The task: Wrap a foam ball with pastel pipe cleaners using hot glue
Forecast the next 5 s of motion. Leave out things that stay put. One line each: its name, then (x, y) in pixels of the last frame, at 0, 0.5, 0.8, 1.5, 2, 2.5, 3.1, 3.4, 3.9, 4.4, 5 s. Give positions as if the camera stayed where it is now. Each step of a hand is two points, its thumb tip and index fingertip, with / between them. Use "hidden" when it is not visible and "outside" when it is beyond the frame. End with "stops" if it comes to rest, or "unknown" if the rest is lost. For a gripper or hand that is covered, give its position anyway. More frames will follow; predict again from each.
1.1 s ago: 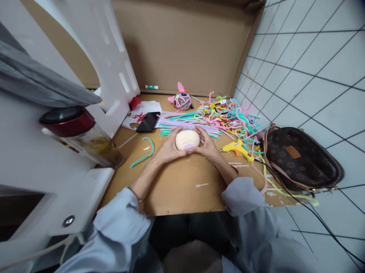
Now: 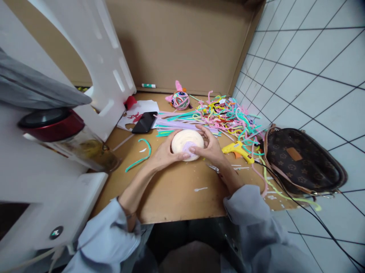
clear ball half wrapped in cream and lilac pipe cleaners: (188, 145) (187, 146) (186, 146) (163, 134) (166, 136) (163, 135) (169, 135) (182, 144) (187, 149) stops
left hand: (190, 155)/(182, 130) (191, 153)/(182, 130) (189, 154)/(182, 129) (146, 130)/(167, 116) (151, 131)/(170, 120) (145, 131)/(171, 124) (156, 128)/(173, 122) (177, 145)/(179, 131) (191, 158)/(183, 135) stops
right hand: (189, 149)/(194, 125) (185, 151)/(193, 126) (187, 151)/(191, 128) (210, 129)/(201, 131) (199, 137)/(196, 137) (185, 149)/(182, 133) (218, 130)/(220, 121) (215, 135)/(212, 120) (193, 165)/(190, 131) stops

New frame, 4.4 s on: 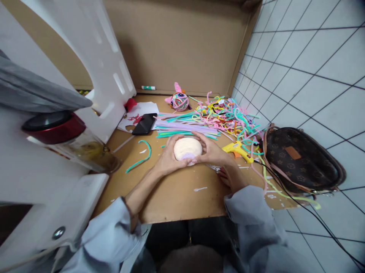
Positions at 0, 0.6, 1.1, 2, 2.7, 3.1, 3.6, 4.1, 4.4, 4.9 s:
left hand: (192, 160)/(185, 137) (191, 161)/(185, 135) (191, 160)/(183, 135) (184, 158)/(182, 132) stops

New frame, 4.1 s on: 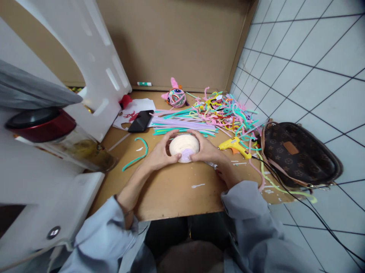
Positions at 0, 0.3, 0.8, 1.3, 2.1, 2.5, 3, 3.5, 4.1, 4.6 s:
left hand: (183, 156)/(179, 132) (183, 155)/(180, 132) (183, 154)/(180, 132) (181, 152)/(179, 131) (179, 152)/(178, 132) (181, 154)/(179, 131) (183, 154)/(179, 131) (186, 153)/(178, 130) (173, 142)/(172, 127) (171, 138)/(171, 129)

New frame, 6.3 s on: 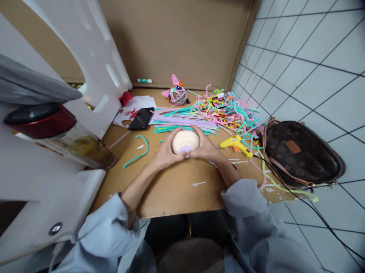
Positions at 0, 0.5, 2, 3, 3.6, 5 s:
left hand: (188, 154)/(182, 128) (189, 153)/(182, 128) (181, 144)/(180, 132) (183, 143)/(181, 133) (184, 143)/(182, 133) (186, 143)/(182, 133)
right hand: (186, 155)/(189, 125) (187, 156)/(189, 125) (181, 154)/(180, 137) (183, 151)/(181, 137) (184, 149)/(182, 139) (187, 145)/(183, 141)

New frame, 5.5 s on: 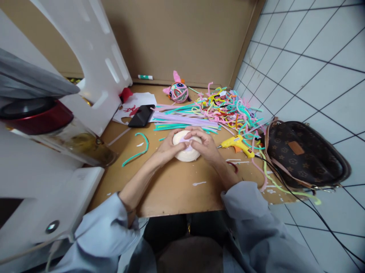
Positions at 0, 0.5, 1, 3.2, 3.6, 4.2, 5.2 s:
clear ball half wrapped in cream and lilac pipe cleaners: (187, 146) (187, 145) (187, 146) (185, 147) (186, 139) (189, 140) (189, 137)
left hand: (189, 143)/(184, 131) (188, 143)/(183, 131) (188, 143)/(183, 131) (174, 133)/(177, 152) (179, 136)/(177, 126) (190, 154)/(182, 128) (186, 148)/(181, 127)
right hand: (189, 143)/(185, 141) (189, 145)/(185, 140) (188, 149)/(184, 138) (193, 145)/(191, 137) (198, 136)/(196, 127) (203, 127)/(200, 123) (200, 144)/(199, 129)

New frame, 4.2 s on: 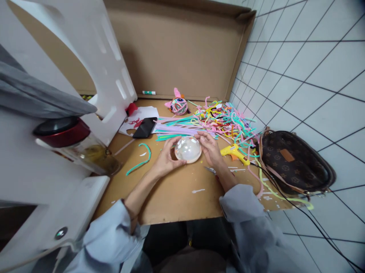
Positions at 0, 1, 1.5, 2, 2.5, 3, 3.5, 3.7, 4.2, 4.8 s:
clear ball half wrapped in cream and lilac pipe cleaners: (188, 149) (188, 146) (188, 144) stops
left hand: (188, 162)/(181, 138) (185, 156)/(180, 137) (186, 155)/(180, 136) (178, 144)/(173, 138) (182, 149)/(175, 139) (183, 151)/(177, 141) (161, 138)/(164, 147) (161, 137)/(164, 149) (163, 135)/(166, 138) (149, 130)/(153, 133)
right hand: (200, 137)/(198, 133) (198, 152)/(197, 139) (198, 148)/(198, 136) (208, 134)/(207, 137) (184, 152)/(179, 153) (187, 152)/(183, 156) (200, 147)/(198, 155) (204, 143)/(204, 154) (205, 140)/(204, 147) (202, 148)/(198, 150)

